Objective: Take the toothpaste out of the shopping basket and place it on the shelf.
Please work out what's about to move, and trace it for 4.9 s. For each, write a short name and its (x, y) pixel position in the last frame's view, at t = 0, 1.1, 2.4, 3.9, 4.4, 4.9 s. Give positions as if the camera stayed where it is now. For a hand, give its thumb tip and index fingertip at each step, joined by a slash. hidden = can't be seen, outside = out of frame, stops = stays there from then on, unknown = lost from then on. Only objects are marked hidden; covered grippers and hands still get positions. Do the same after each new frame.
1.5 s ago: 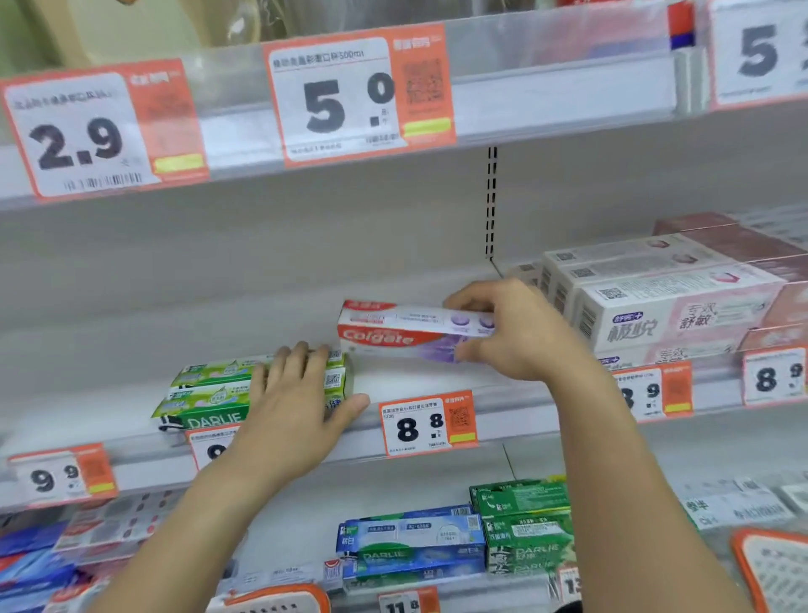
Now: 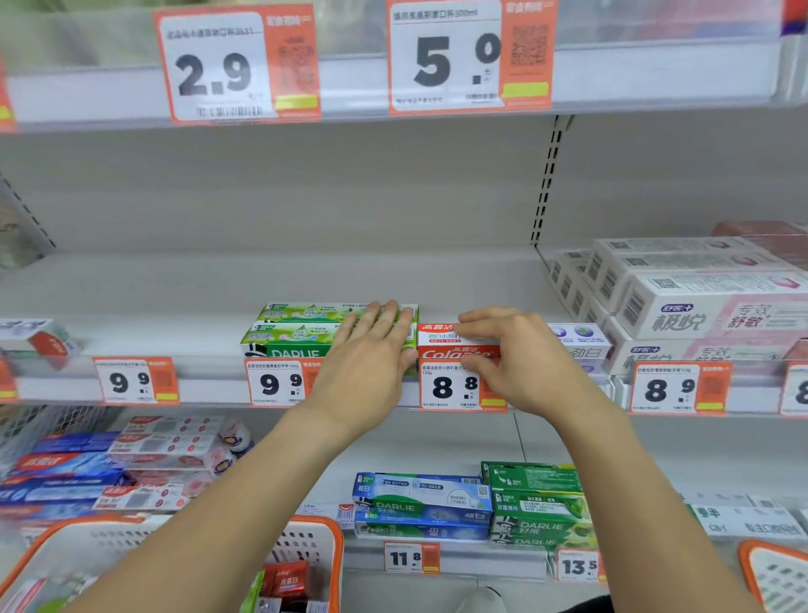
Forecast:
green Darlie toothpaste box: hidden outside (159, 557) outside (242, 251) (349, 285)
green Darlie toothpaste box: hidden outside (103, 572) outside (18, 386) (136, 366)
left hand: (414, 342)/(407, 300) outside outside outside/(25, 483) (46, 412)/(48, 397) (149, 406)/(155, 379)
right hand: (463, 354)/(453, 323) outside/(237, 612) (153, 546)/(175, 526) (32, 464)/outside (292, 244)/(324, 211) (393, 279)/(397, 254)

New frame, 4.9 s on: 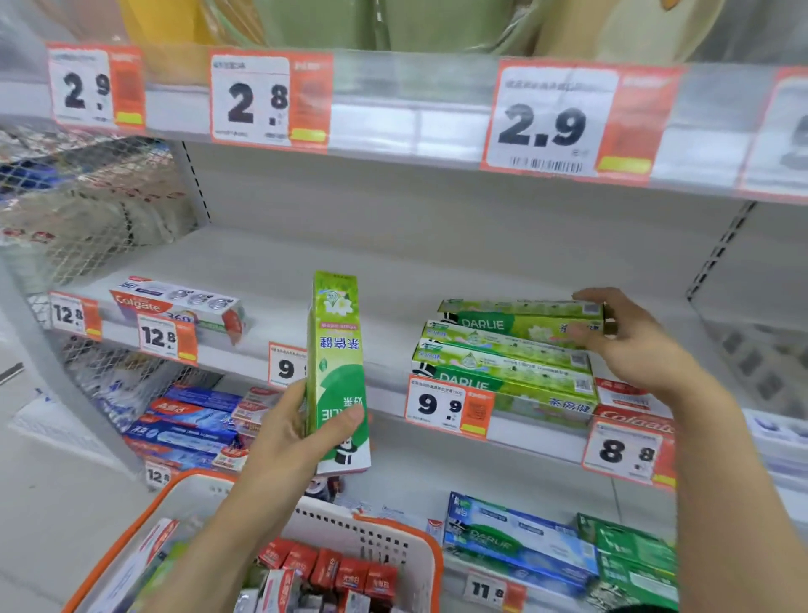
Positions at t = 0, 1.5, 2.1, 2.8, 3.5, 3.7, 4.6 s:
green Darlie toothpaste box: (338, 372) (489, 318) (532, 304) (511, 314) (491, 304) stops
left hand: (363, 419)/(351, 386) (424, 334)/(380, 269) (477, 339)/(456, 298) (477, 341)/(441, 295) (480, 345)/(458, 297) (480, 346)/(467, 307) (366, 365)/(372, 349)
right hand: (569, 324)/(572, 297) (546, 339)/(548, 299) (571, 311)/(572, 286) (550, 331)/(543, 314) (550, 330)/(548, 310) (549, 330)/(549, 311) (440, 336)/(435, 326)

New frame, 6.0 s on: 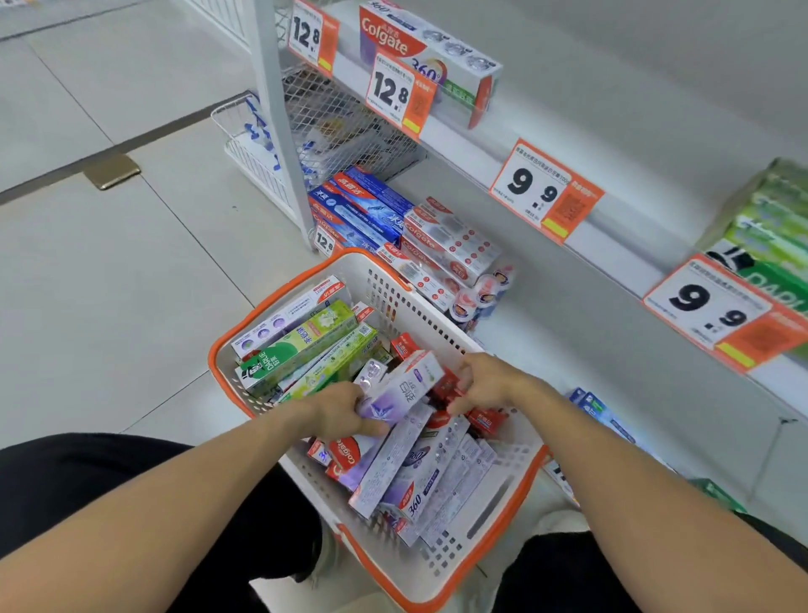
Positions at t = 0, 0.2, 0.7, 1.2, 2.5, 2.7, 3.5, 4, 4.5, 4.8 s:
red and purple Colgate toothpaste box: (385, 402) (374, 416) (364, 416) (410, 404) (326, 98) (315, 75) (349, 55) (488, 175) outside outside
Colgate 360 box with green stripe: (427, 465) (423, 474) (419, 477) (491, 460) outside (448, 12) (470, 69) (464, 60) stops
left hand: (390, 428)/(354, 416) (373, 435)/(342, 421) (384, 420)/(354, 419) (426, 414)/(415, 425) (362, 125)/(332, 117) (349, 95)/(323, 91) (360, 53)/(354, 75) (452, 150)/(470, 188) (780, 403)/outside outside
right hand: (449, 411)/(451, 375) (457, 466)/(443, 423) (445, 465)/(430, 427) (495, 435)/(526, 459) outside (454, 10)/outside (458, 50)/(477, 45) (588, 133)/(577, 126) outside outside

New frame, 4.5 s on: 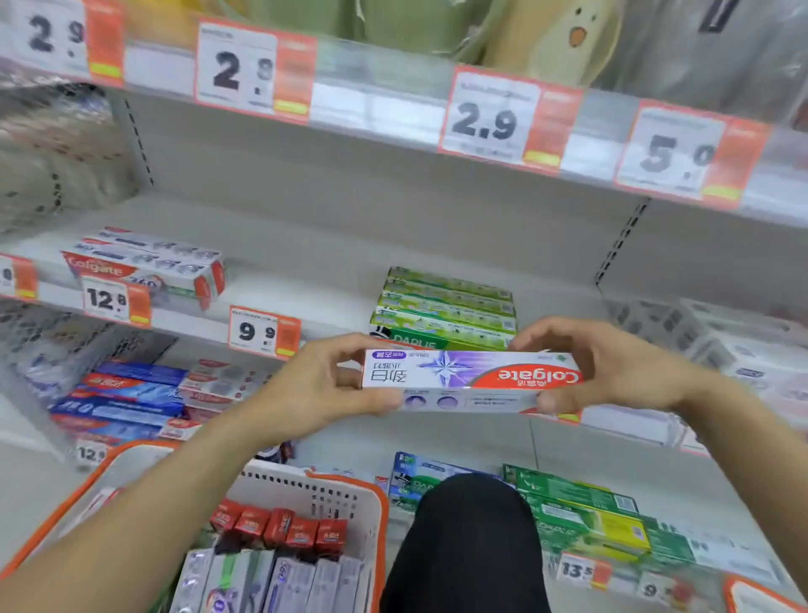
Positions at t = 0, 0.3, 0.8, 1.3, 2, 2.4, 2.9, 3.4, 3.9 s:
red and purple Colgate toothpaste box: (471, 380) (572, 393) (606, 294) (614, 264) (594, 341) (595, 348) (597, 347) (597, 347) hidden
Colgate 360 box with green stripe: hidden hidden hidden hidden hidden hidden (234, 608) (234, 608) outside
left hand: (399, 406)/(402, 361) (501, 405)/(513, 347) (571, 339)/(548, 293) (541, 343)/(502, 295) (529, 364)/(493, 303) (530, 365)/(494, 303) (525, 356)/(504, 303) (242, 508)/(235, 510) outside
right hand: (544, 407)/(519, 356) (608, 401)/(582, 369) (621, 306)/(587, 309) (604, 270)/(617, 242) (603, 354)/(584, 334) (596, 358)/(584, 346) (588, 333)/(583, 316) (302, 467)/(303, 463) outside/(248, 596)

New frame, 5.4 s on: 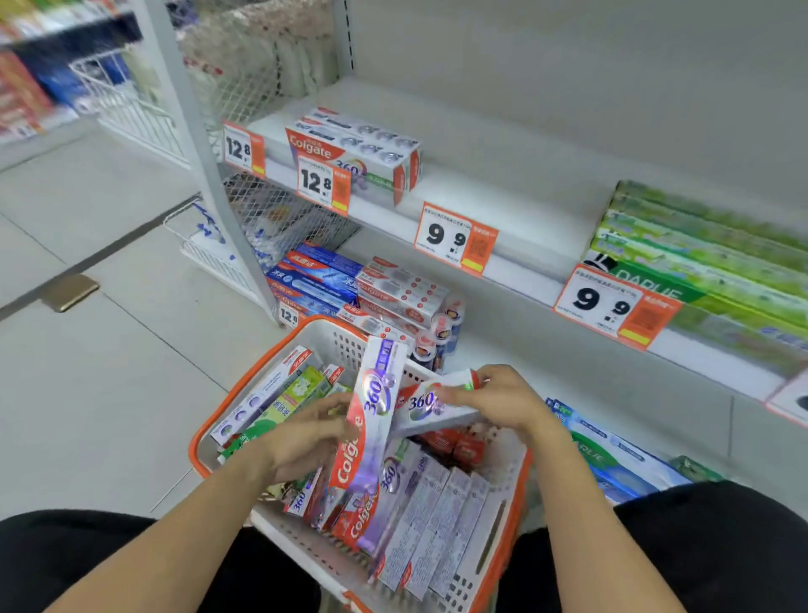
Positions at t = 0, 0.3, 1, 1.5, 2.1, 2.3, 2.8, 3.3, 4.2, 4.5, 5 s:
Colgate 360 box with green stripe: (423, 404) (400, 348) (389, 50) (392, 124) stops
Colgate 360 box with purple stripe: (369, 415) (314, 352) (280, 177) (247, 136) (262, 57) (267, 87) (244, 114) (252, 116) (261, 125) stops
left hand: (363, 449)/(375, 415) (341, 358)/(344, 344) (305, 185)/(278, 171) (263, 152)/(253, 128) (248, 128)/(230, 89) (289, 160)/(272, 112) (283, 157)/(259, 115) (284, 147)/(250, 91) (306, 160)/(312, 114) (310, 163)/(313, 114) (316, 162)/(313, 111)
right hand: (435, 393)/(459, 393) (427, 357)/(421, 352) (404, 87)/(408, 38) (395, 110)/(390, 92) (271, 46)/(282, 34) (275, 87)/(287, 92) (255, 127)/(257, 108) (265, 131)/(266, 98) (333, 124)/(332, 117) (344, 130)/(338, 121) (347, 132)/(342, 111)

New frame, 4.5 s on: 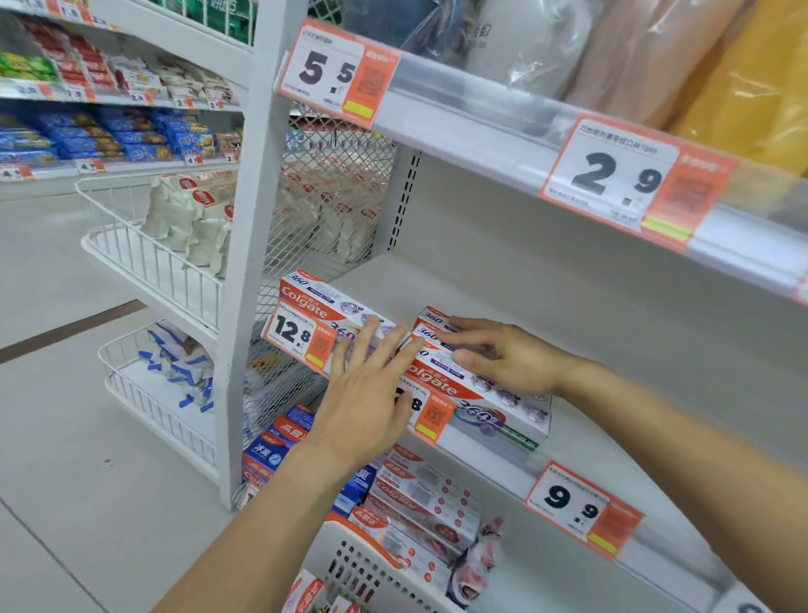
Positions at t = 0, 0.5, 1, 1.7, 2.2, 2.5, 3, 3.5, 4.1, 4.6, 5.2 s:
green Darlie toothpaste box: hidden hidden hidden outside outside outside outside outside outside outside (807, 477)
green Darlie toothpaste box: hidden hidden hidden outside outside outside outside outside outside (806, 575) outside
left hand: (408, 384)/(419, 331) (414, 384)/(421, 329) (411, 391)/(419, 333) (423, 602)/(416, 576) outside outside outside outside (738, 593)/(692, 550) outside/(727, 509) (784, 552)/(747, 504)
right hand: (452, 355)/(432, 334) (454, 357)/(439, 326) (455, 359)/(440, 330) (462, 603)/(458, 587) outside outside outside outside outside outside outside

